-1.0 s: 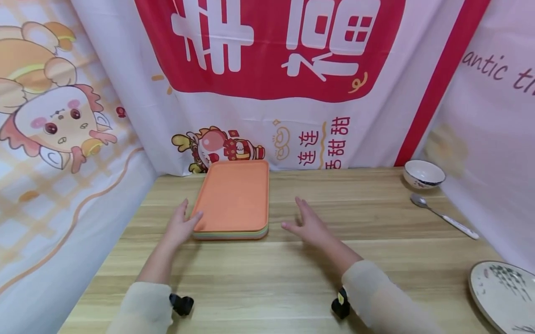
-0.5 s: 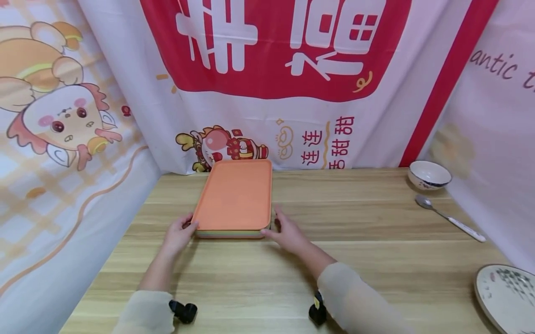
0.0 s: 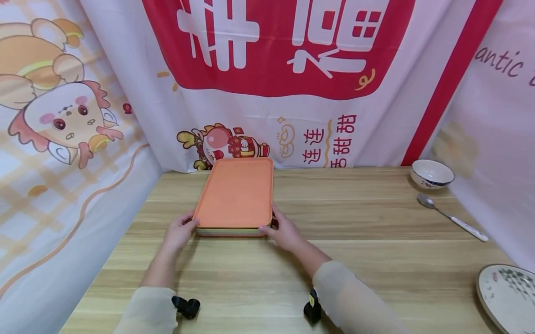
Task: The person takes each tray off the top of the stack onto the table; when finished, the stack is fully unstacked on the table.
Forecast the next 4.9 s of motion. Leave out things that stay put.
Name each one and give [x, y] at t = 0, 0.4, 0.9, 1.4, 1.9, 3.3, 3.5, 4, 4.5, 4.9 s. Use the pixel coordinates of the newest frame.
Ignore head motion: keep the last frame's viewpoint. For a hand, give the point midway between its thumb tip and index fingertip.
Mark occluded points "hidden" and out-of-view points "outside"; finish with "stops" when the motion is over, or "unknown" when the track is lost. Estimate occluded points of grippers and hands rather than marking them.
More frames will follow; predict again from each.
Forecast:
orange tray: [237, 192] [236, 188] [233, 187] [195, 185] [158, 195] [162, 205] [162, 206] stops
left hand: [194, 215] [194, 208] [188, 206] [150, 209] [104, 219] [107, 232] [108, 234] [109, 240] unknown

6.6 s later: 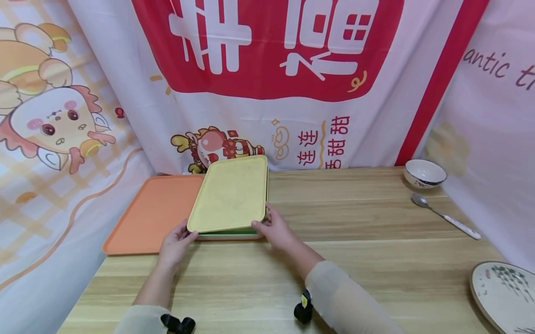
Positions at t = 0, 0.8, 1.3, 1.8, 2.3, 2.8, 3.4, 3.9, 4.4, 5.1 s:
yellow tray: [231, 193] [234, 189] [252, 176] [290, 175] [316, 188] [314, 198] [307, 197] [304, 198] stops
right hand: [256, 211] [264, 207] [286, 199] [324, 198] [351, 210] [347, 218] [339, 215] [335, 218] [331, 213] [275, 212]

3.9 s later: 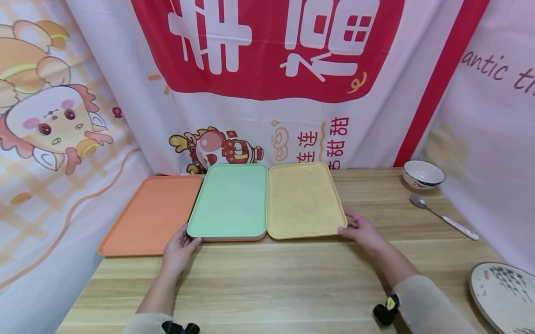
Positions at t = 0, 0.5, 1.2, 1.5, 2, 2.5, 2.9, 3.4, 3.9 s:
green tray: [231, 199] [231, 199] [231, 199] [231, 199] [230, 198] [230, 196] [235, 188] [255, 170] [299, 158]
right hand: [335, 219] [331, 214] [275, 213] [260, 217] [258, 215] [258, 209] [266, 202] [291, 188] [334, 180]

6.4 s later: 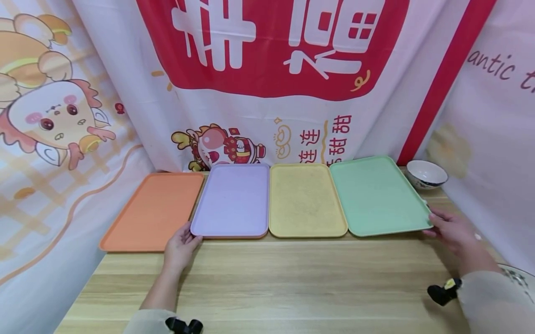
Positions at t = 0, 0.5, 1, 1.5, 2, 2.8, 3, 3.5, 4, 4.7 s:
purple tray: [234, 199] [234, 199] [234, 199] [234, 199] [234, 199] [233, 199] [234, 198] [233, 196] [241, 191] [279, 197]

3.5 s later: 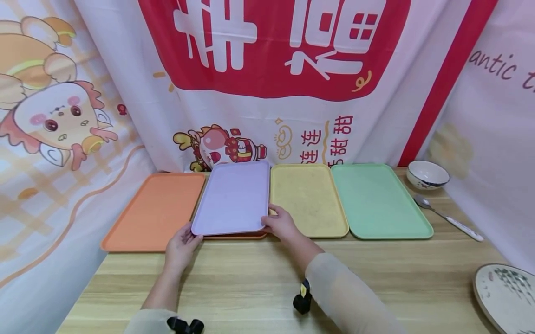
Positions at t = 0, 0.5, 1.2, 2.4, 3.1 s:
purple tray: [234, 197] [242, 192] [280, 197] [311, 259] hidden
right hand: [261, 211] [272, 203] [326, 188] [347, 213] unknown

